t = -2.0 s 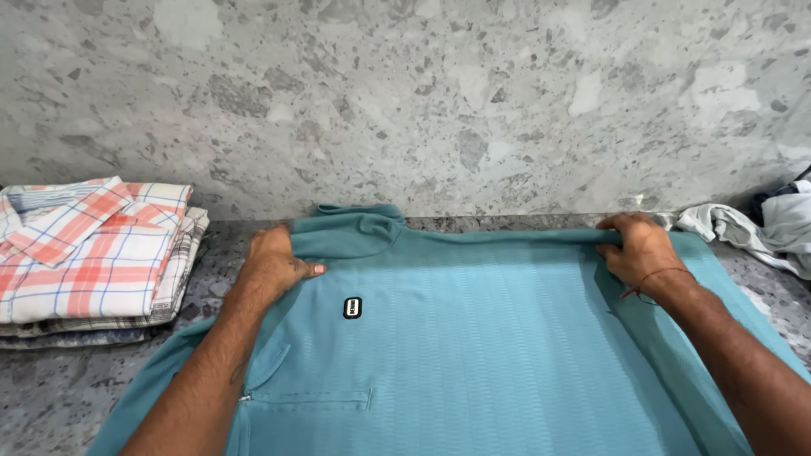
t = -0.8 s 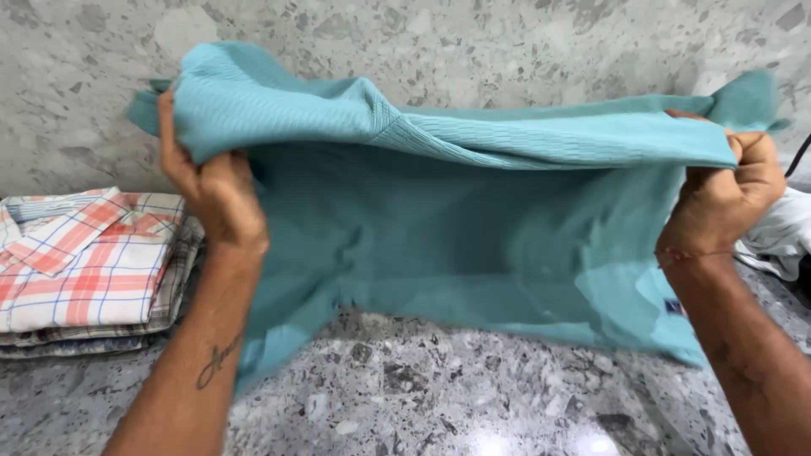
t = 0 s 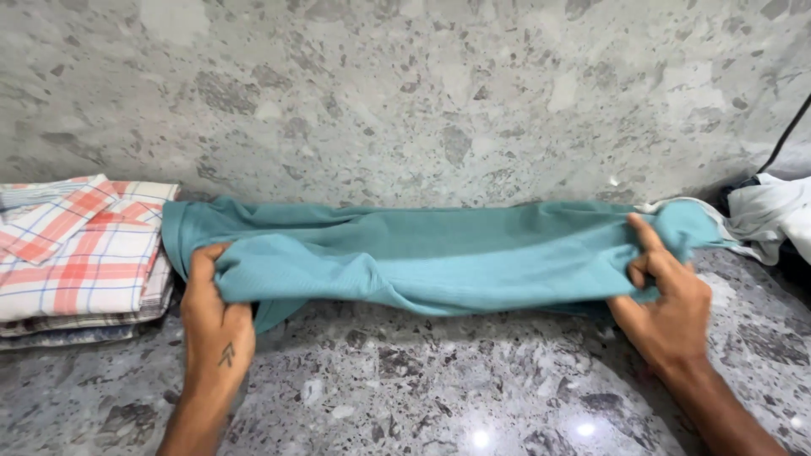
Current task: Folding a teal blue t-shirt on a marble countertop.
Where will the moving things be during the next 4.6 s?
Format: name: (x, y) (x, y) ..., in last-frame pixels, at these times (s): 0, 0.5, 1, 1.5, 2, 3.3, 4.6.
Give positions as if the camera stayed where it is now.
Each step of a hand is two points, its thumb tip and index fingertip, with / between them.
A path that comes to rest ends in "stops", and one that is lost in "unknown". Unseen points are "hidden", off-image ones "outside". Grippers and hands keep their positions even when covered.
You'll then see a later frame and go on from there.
teal blue t-shirt: (437, 257) (437, 314) (441, 325) (456, 350) (451, 343) (472, 348) (488, 343)
left hand: (240, 279)/(235, 249) (238, 395)/(240, 343) (444, 438)/(441, 378) (415, 449)/(414, 434) unknown
right hand: (620, 284)/(644, 288) (639, 387)/(664, 371) (645, 416)/(692, 364) outside/(727, 414) outside/(756, 437) (581, 255)/(572, 245) (595, 252)/(595, 243)

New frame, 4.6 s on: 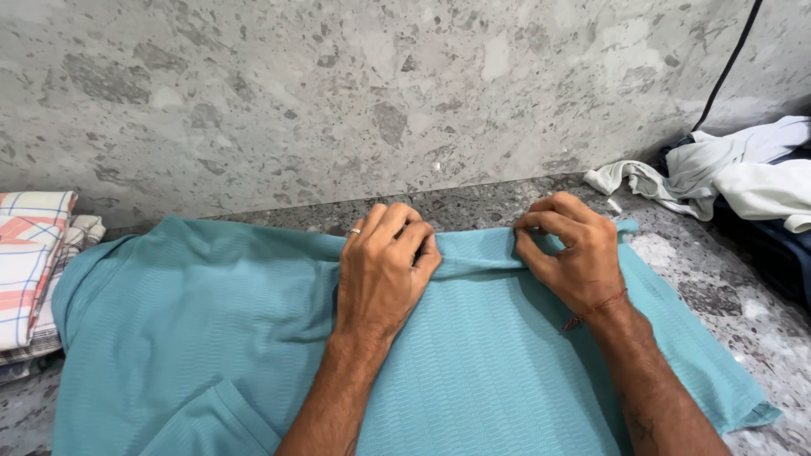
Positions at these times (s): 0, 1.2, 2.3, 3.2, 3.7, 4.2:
teal blue t-shirt: (412, 348) (399, 361) (404, 350) (417, 341) (412, 360) (404, 363)
left hand: (433, 240)/(426, 238) (378, 295)/(400, 281) (396, 212)/(387, 211) (297, 249)/(300, 231) (238, 295)/(189, 292) (201, 333)/(242, 288)
right hand: (522, 233)/(520, 224) (531, 286)/(517, 262) (538, 233)/(537, 227) (544, 230)/(586, 206) (562, 260)/(610, 236) (401, 262)/(363, 247)

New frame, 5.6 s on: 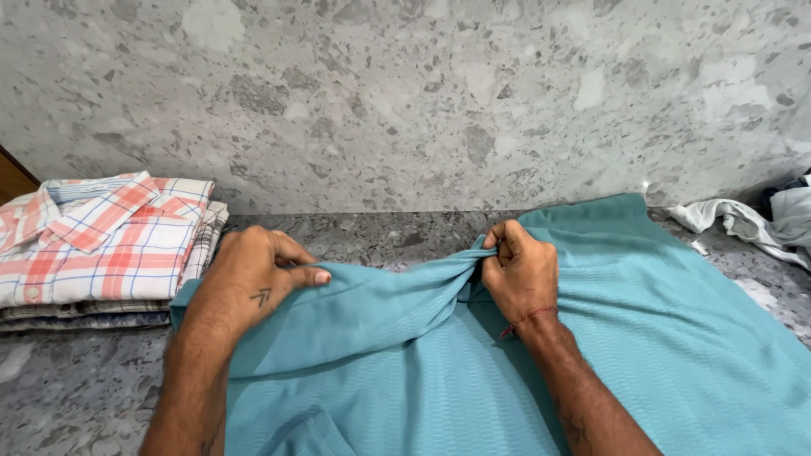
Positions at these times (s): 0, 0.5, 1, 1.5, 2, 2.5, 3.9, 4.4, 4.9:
teal blue t-shirt: (463, 348) (462, 341) (466, 342) (465, 336) (475, 344) (475, 345) (471, 320) (470, 319) (471, 313)
left hand: (330, 284)/(317, 268) (338, 223)/(316, 217) (335, 285)/(297, 280) (330, 200)/(266, 154) (397, 284)/(393, 265) (401, 312)/(367, 256) (403, 255)/(353, 221) (390, 249)/(364, 224) (388, 246)/(369, 218)
right hand: (496, 254)/(495, 247) (497, 251)/(502, 242) (490, 265)/(491, 256) (455, 267)/(473, 200) (538, 264)/(564, 246) (602, 256)/(611, 258) (592, 242)/(616, 225) (633, 232)/(660, 214) (626, 237)/(647, 217)

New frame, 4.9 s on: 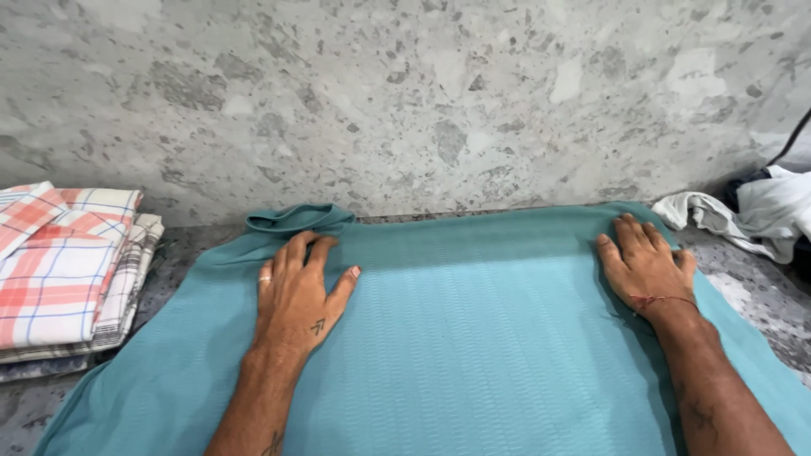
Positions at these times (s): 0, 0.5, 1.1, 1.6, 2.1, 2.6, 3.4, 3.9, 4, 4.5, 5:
teal blue t-shirt: (450, 342) (453, 313) stops
left hand: (353, 269)/(330, 237) (413, 300)/(382, 250) (423, 292)/(400, 253) (445, 275)/(432, 253) (462, 261)/(421, 215) (465, 262)/(408, 219) (478, 269)/(435, 221) (483, 274)/(462, 219) (496, 281)/(462, 221) (527, 297)/(463, 228) (531, 307)/(481, 237)
right hand: (602, 243)/(620, 220) (545, 253)/(559, 221) (488, 267)/(494, 226) (460, 259)/(456, 244) (498, 252)/(504, 216) (600, 228)/(614, 207) (595, 223)/(618, 202) (474, 257)/(474, 220) (501, 250)/(499, 213) (570, 238)/(582, 209) (562, 237)/(560, 207)

